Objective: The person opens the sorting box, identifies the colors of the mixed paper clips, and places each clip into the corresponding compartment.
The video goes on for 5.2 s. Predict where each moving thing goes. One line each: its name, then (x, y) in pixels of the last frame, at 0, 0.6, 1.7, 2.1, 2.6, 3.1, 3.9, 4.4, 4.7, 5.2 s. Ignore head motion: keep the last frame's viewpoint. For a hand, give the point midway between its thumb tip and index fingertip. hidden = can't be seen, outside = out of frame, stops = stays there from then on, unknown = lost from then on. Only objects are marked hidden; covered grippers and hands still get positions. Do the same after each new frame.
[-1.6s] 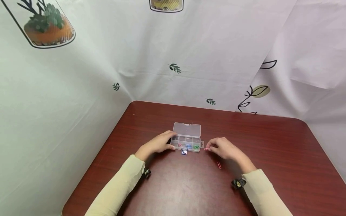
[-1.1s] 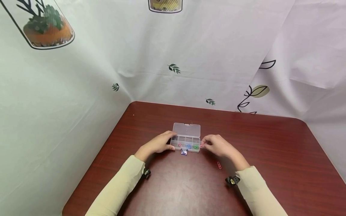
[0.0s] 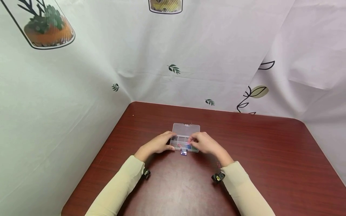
right hand: (188, 144) (183, 143) (185, 142) (193, 146) (203, 152) (212, 157) (216, 165) (217, 168) stops

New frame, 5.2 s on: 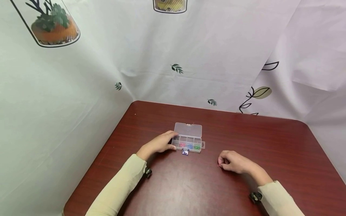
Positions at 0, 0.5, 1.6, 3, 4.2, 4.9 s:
red paper clip: (220, 165) (216, 159) (204, 151) (191, 145) (183, 143) hidden
right hand: (220, 167) (216, 161) (205, 153) (189, 147) (182, 144) (185, 142)

